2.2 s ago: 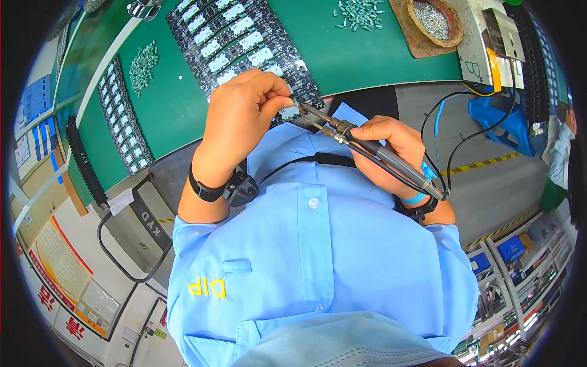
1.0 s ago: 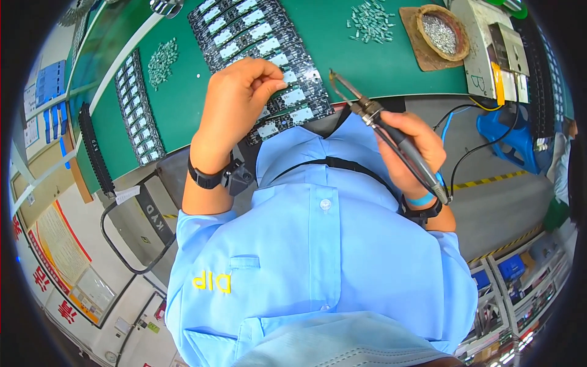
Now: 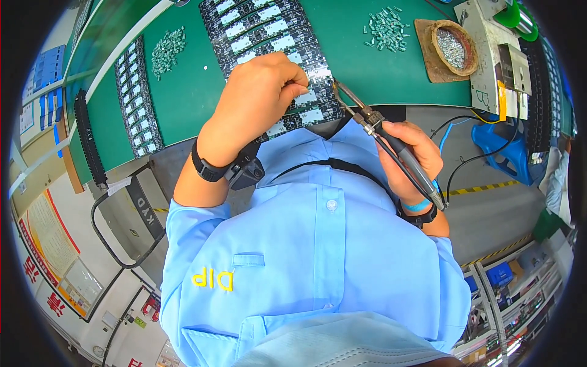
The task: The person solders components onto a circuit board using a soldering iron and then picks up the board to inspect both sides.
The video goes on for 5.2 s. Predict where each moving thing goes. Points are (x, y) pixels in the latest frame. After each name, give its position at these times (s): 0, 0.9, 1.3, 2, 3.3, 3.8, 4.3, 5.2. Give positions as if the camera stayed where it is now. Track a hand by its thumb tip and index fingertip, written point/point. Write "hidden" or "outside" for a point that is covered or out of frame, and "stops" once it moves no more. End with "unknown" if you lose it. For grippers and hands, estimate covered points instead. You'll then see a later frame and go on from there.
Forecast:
soldering iron with solder feed tube: (390, 142) (387, 141) (382, 142) (370, 143) (376, 141) (378, 141) stops
right hand: (380, 140)/(387, 121) (377, 139)/(384, 120) (371, 140)/(377, 121) (360, 138)/(363, 123) (360, 137)/(365, 116) (360, 138)/(365, 120) (360, 135)/(363, 115) (359, 133)/(364, 117)

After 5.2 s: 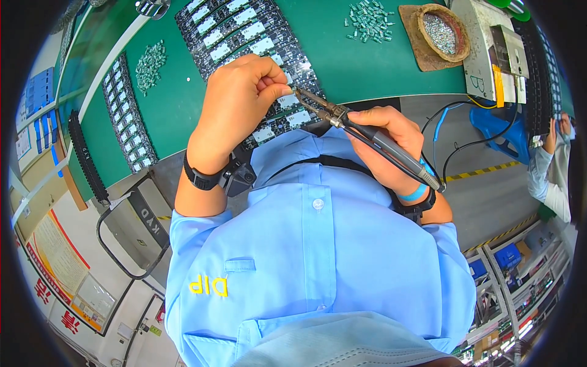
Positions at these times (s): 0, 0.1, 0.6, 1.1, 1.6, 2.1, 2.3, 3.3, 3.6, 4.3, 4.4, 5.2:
soldering iron with solder feed tube: (369, 134) (371, 137) (459, 104) (447, 114) (367, 138) (366, 139) (367, 140) (463, 106) (468, 104) (386, 116) (381, 117) (374, 116)
left hand: (287, 89)/(277, 83) (287, 89)/(277, 83) (286, 89)/(278, 83) (283, 87)/(277, 81) (285, 88)/(278, 80) (287, 89)/(277, 80) (287, 89)/(277, 82) (286, 89)/(277, 81) (289, 87)/(278, 81) (274, 62)/(276, 53) (275, 62)/(276, 54) (280, 75)/(275, 67)
right hand: (349, 131)/(353, 115) (352, 134)/(355, 118) (448, 90)/(462, 77) (435, 106)/(453, 91) (354, 137)/(355, 118) (351, 135)/(352, 117) (351, 136)/(352, 118) (451, 92)/(466, 82) (456, 88)/(468, 78) (374, 116)/(380, 96) (371, 116)/(378, 97) (365, 117)/(367, 96)

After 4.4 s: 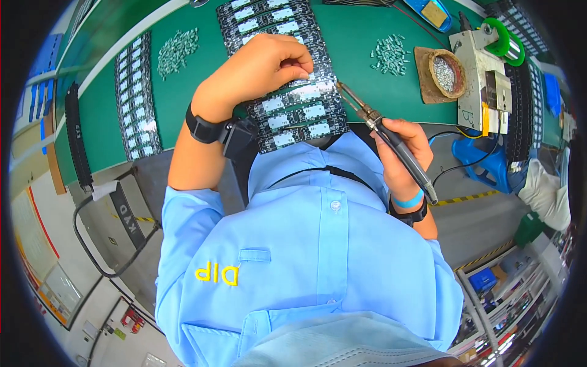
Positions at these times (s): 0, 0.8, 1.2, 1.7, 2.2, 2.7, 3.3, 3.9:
soldering iron with solder feed tube: (388, 138) (383, 136) (384, 137) (382, 134) (383, 135) (379, 140) (371, 141) (370, 141)
left hand: (305, 76)/(307, 69) (306, 88)/(305, 79) (305, 86)/(303, 78) (309, 82)/(305, 76) (309, 85)/(304, 76) stops
right hand: (379, 136)/(388, 120) (374, 136)/(380, 119) (374, 138)/(381, 120) (374, 138)/(380, 119) (374, 138)/(379, 119) (370, 141)/(375, 125) (361, 137)/(366, 122) (356, 139)/(361, 122)

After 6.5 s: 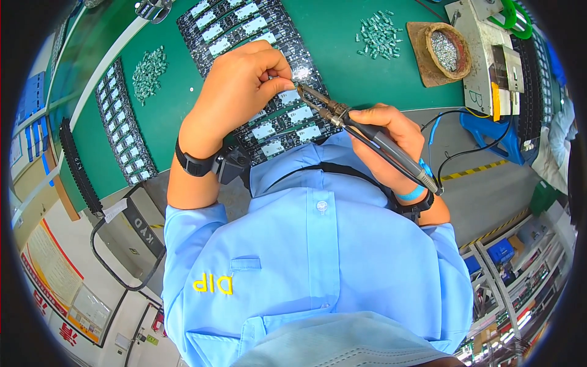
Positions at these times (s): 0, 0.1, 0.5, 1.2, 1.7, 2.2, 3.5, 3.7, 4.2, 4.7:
soldering iron with solder feed tube: (367, 133) (369, 135) (447, 116) (459, 118) (391, 120) (370, 119) (371, 118) (370, 118) (365, 116) hidden
right hand: (352, 131)/(355, 114) (353, 131)/(356, 114) (435, 110)/(453, 100) (451, 109)/(468, 99) (378, 121)/(392, 102) (357, 119)/(364, 102) (361, 117)/(365, 101) (360, 118)/(364, 101) (351, 115)/(353, 97) unknown

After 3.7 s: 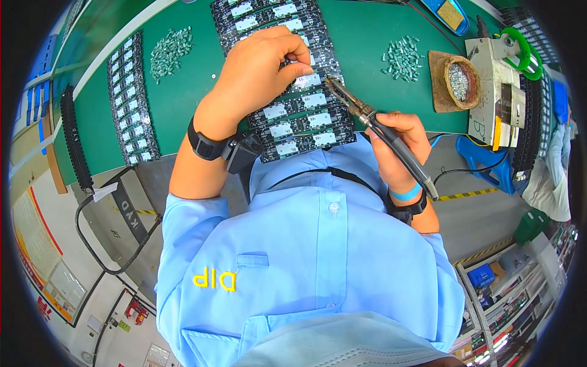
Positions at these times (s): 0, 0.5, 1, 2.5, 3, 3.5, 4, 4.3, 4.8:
soldering iron with solder feed tube: (383, 133) (379, 130) hidden (380, 118) (380, 120) (423, 131) (460, 137) (415, 140) (365, 132)
left hand: (308, 68)/(302, 62) (307, 70)/(301, 64) (305, 71)/(299, 62) (305, 70)/(301, 62) (304, 71)/(301, 62) (306, 71)/(300, 62) (305, 68)/(300, 61) (269, 23)/(265, 16) (242, 6)/outside

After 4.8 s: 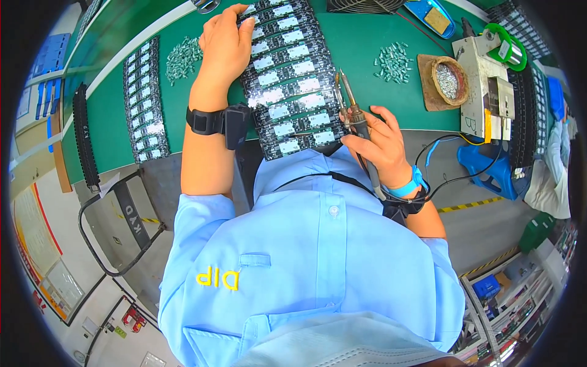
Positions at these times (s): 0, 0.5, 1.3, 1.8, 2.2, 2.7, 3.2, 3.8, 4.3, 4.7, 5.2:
soldering iron with solder feed tube: (361, 133) (360, 158) (386, 140) (386, 140) (380, 143) (369, 144) (369, 142) (371, 140) (373, 139) stops
black circuit board panel: (288, 73) (295, 92) (291, 95) stops
left hand: (250, 19)/(245, 6) (266, 31)/(261, 17) (311, 90)/(312, 81) (306, 86)/(305, 78) (306, 91)/(308, 83) (305, 88)/(307, 81) stops
right hand: (354, 143)/(348, 138) (353, 174)/(349, 169) (372, 166)/(369, 132) (381, 170)/(369, 134) (394, 159)/(381, 125) (356, 146)/(366, 129) (355, 141)/(362, 127) (358, 141)/(364, 125) (358, 142)/(364, 124) (359, 138)/(365, 120) (357, 137)/(364, 119)

